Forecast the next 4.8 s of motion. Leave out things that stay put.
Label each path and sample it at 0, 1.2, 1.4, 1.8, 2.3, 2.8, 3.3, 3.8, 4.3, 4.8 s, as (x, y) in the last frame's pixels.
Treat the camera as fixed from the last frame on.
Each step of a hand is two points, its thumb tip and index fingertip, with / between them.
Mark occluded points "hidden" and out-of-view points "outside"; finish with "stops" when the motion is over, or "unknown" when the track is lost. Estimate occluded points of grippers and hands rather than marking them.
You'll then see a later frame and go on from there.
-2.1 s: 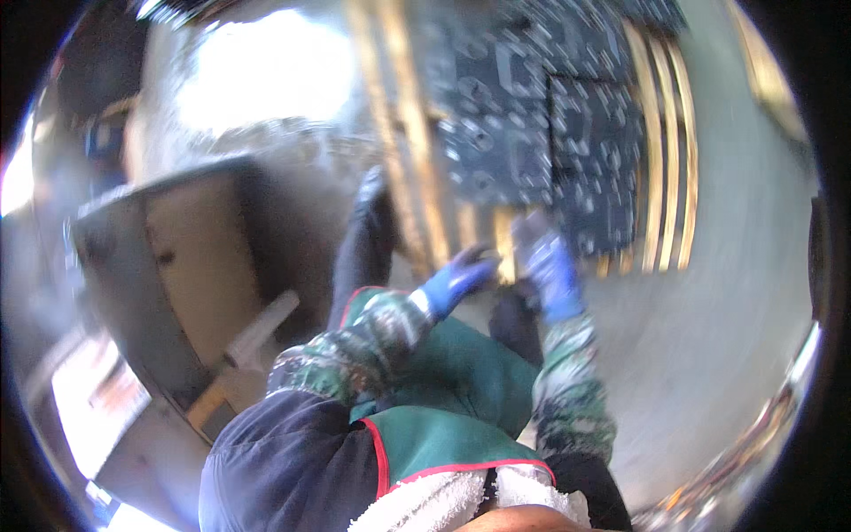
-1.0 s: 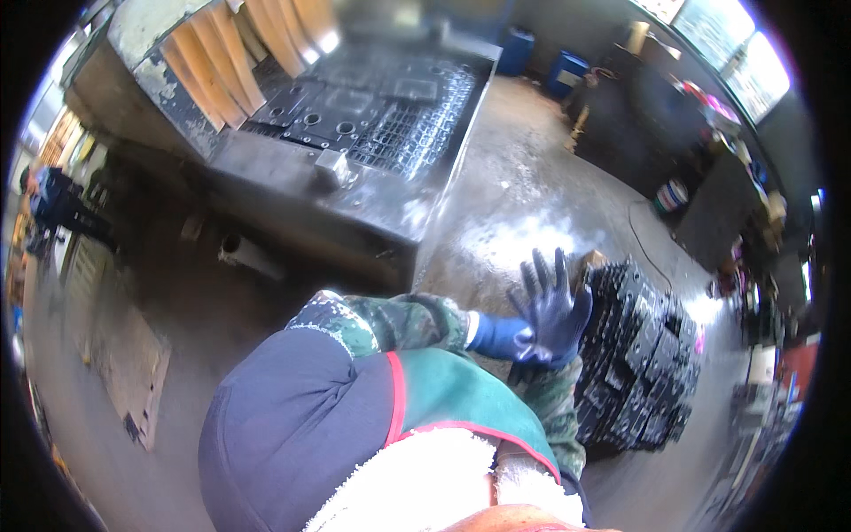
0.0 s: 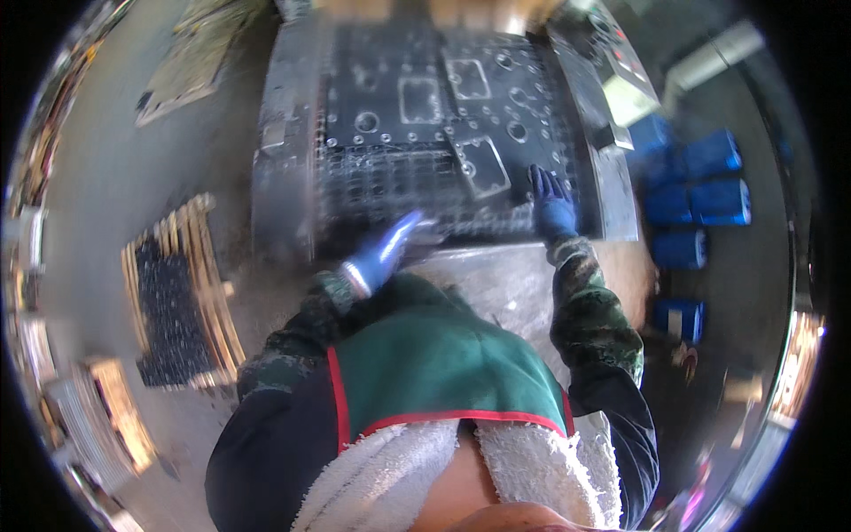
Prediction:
black metal plate with holes: (499, 153) (288, 184) (293, 185) (300, 189) (301, 190) (294, 191) hidden hidden hidden hidden
black metal plate with holes: (386, 104) (386, 104) (386, 104) (386, 104) (379, 82) (363, 48) (273, 190) (301, 187) (278, 201) (295, 199)
left hand: (412, 215)/(432, 226) (235, 216)/(247, 204) (242, 222)/(247, 210) (243, 224)/(247, 212) (254, 226)/(251, 215) (249, 223)/(246, 211) (246, 224)/(247, 209) (253, 195)/(253, 201) (223, 213)/(236, 216) (231, 219)/(235, 218)
right hand: (538, 199)/(537, 167) (299, 223)/(298, 210) (305, 233)/(295, 222) (381, 142)/(369, 109) (376, 129)/(359, 106) (362, 25)/(348, 20) (245, 208)/(235, 194) (330, 192)/(342, 152) (403, 164)/(407, 139) (510, 137)/(516, 124)

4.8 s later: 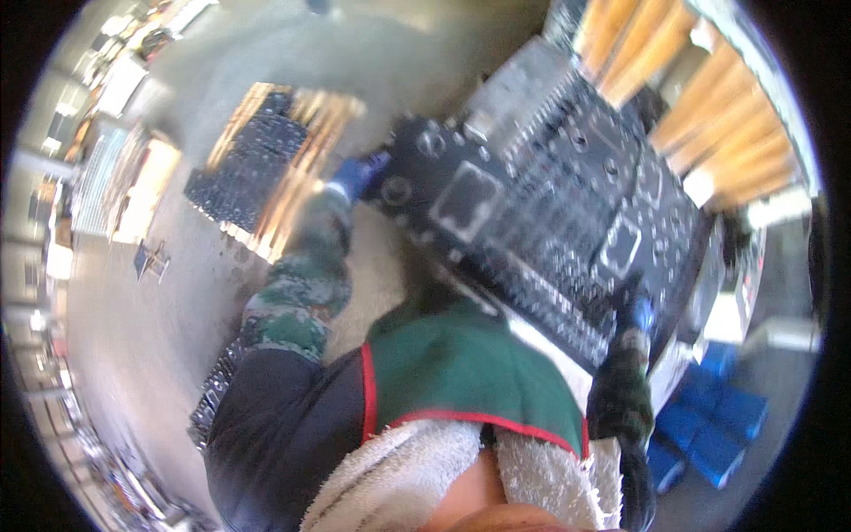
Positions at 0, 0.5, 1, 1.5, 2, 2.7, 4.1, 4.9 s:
black metal plate with holes: (636, 253) (652, 219) (478, 161) (412, 164) (440, 180) (435, 177) (441, 171) hidden
black metal plate with holes: (592, 146) (592, 146) (592, 146) (592, 146) (592, 146) (587, 158) (585, 97) (443, 163)
left hand: (384, 159)/(385, 158) (401, 151)/(397, 153) (415, 149)/(413, 152) (390, 150)/(409, 163) (386, 164)/(393, 165) (376, 160)/(382, 162) (392, 162)/(398, 160) (383, 133)/(413, 146)
right hand: (625, 285)/(636, 278) (639, 267)/(648, 254) (594, 203)/(588, 172) (434, 224)/(436, 199) (591, 221)/(602, 203) (585, 194)/(597, 178) (612, 85)/(598, 79) (391, 175)/(406, 151)

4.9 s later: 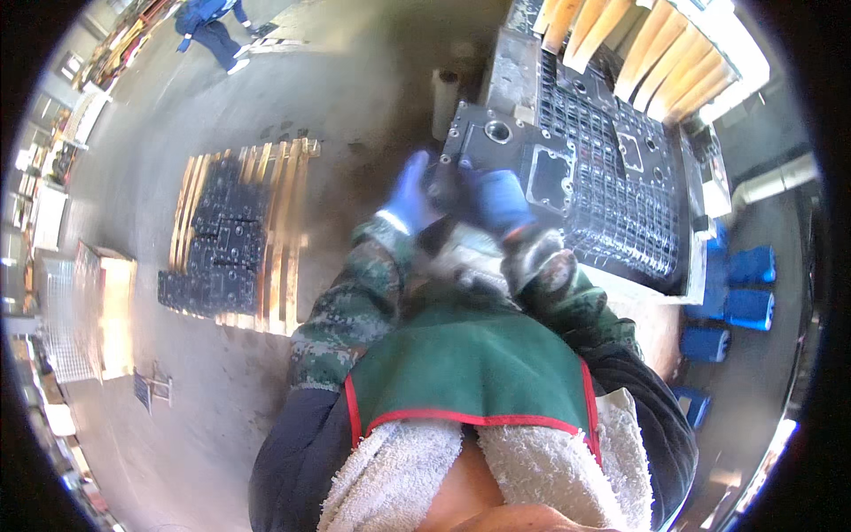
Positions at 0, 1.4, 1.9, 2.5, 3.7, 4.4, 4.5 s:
black metal plate with holes: (512, 166) (498, 163) (323, 142) (247, 132) (280, 143) (255, 171) (255, 171)
left hand: (422, 154)/(453, 159) (424, 123)/(444, 136) (291, 136)/(293, 122) (249, 162)/(236, 165) (301, 156)/(302, 158) (279, 170)/(281, 171) (279, 166)/(280, 174)
right hand: (459, 192)/(465, 164) (566, 157)/(550, 166) (410, 104)/(392, 117) (253, 98)/(250, 110) (259, 145)/(271, 146) stops

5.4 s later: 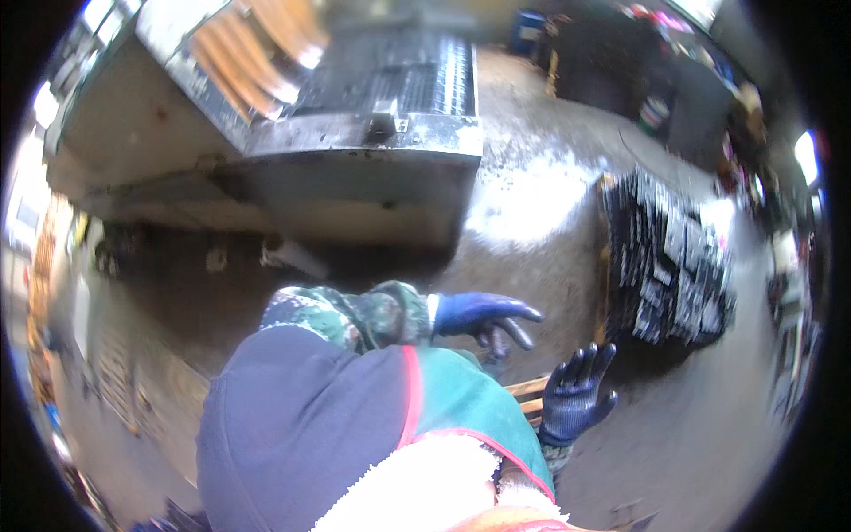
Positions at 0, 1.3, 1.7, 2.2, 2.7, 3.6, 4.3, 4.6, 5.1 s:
black metal plate with holes: hidden (421, 46) (421, 46) (421, 46) (421, 46) (400, 36) (412, 143) (415, 157) (410, 174)
left hand: (517, 315)/(536, 317) (563, 107)/(559, 112) (558, 83)/(550, 98) (511, 95)/(509, 94) (501, 130)/(492, 133) (480, 134)/(468, 135) (425, 173)/(413, 182) (422, 182)/(414, 187) (417, 189)/(408, 196)
right hand: (617, 395)/(612, 347) (533, 80)/(501, 53) (520, 39)/(488, 48) (504, 67)/(488, 72) (461, 58)/(446, 51) (399, 24)/(390, 26) (448, 135)/(431, 141) (439, 129)/(413, 115) (392, 105)/(366, 94)

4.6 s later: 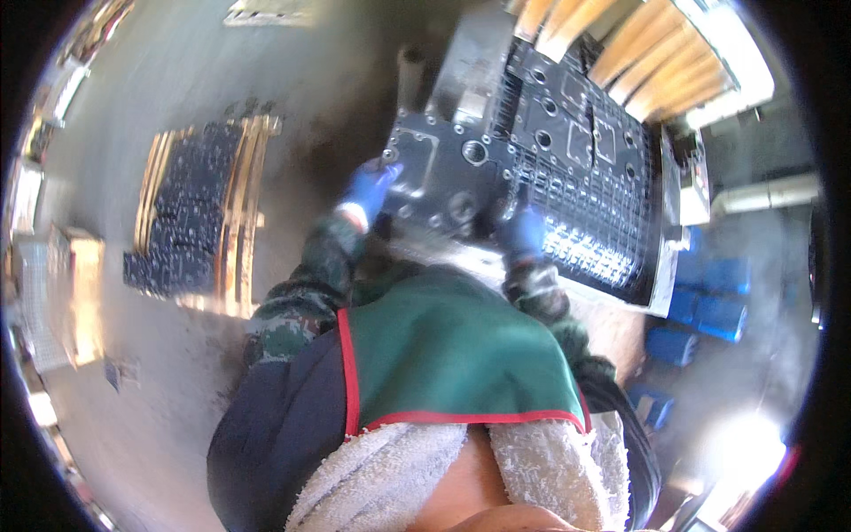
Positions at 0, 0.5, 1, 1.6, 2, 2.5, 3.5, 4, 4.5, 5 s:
black metal plate with holes: (445, 176) (429, 170) (433, 163) (443, 161) hidden hidden hidden hidden hidden hidden
black metal plate with holes: (556, 133) (556, 133) (554, 99) (524, 92) (442, 157) (446, 169) (433, 168) (447, 159) (452, 156) hidden
black metal plate with holes: (614, 144) (614, 144) (614, 144) (614, 144) (614, 144) (614, 144) (614, 144) (618, 158) (518, 80) (442, 148)
left hand: (398, 167)/(400, 163) (386, 158)/(388, 153) (387, 157)/(384, 153) (401, 153)/(400, 150) (394, 170)/(394, 159) (393, 158)/(393, 157) (366, 156)/(359, 154) (393, 140)/(376, 143) (404, 142)/(392, 143) (385, 138)/(400, 148)
right hand: (480, 210)/(507, 187) (533, 172)/(546, 141) (530, 128)/(535, 120) (550, 73)/(538, 60) (411, 188)/(399, 156) (484, 186)/(515, 163) (615, 176)/(610, 187) (634, 145)/(628, 136) (554, 115)/(547, 92) (464, 210)/(451, 170)

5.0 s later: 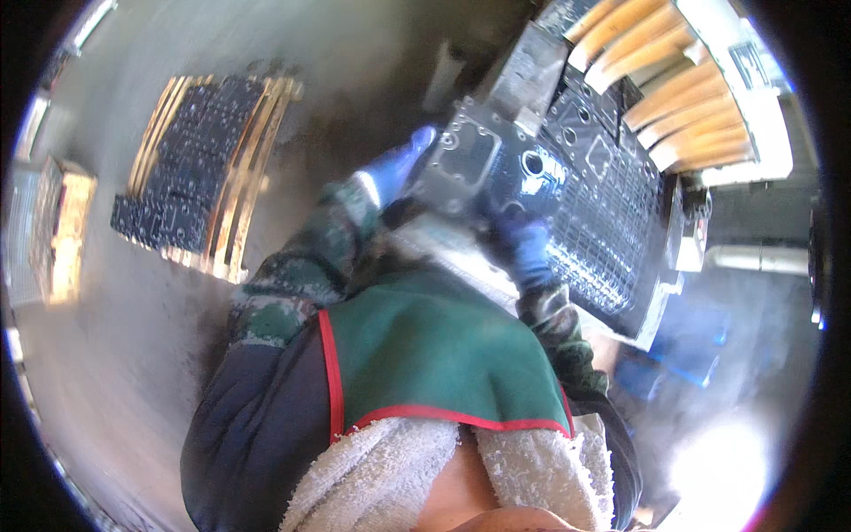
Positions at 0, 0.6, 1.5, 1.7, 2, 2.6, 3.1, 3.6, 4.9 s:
black metal plate with holes: (585, 140) (585, 140) (620, 134) (566, 118) (495, 167) (490, 176) (494, 184) (427, 187) (106, 339)
left hand: (435, 145)/(442, 155) (435, 151)/(436, 148) (435, 144)/(429, 144) (437, 134)/(430, 142) (445, 145)/(447, 137) (419, 129)/(424, 142) (431, 114)/(434, 141) (330, 161)/(360, 173) (91, 374)/(98, 356)
right hand: (492, 230)/(491, 190) (568, 159)/(590, 146) (647, 111)/(637, 104) (575, 108)/(565, 86) (458, 193)/(455, 161) (570, 206)/(554, 203) (570, 213)/(550, 213) (493, 151)/(476, 163) (121, 282)/(128, 288)

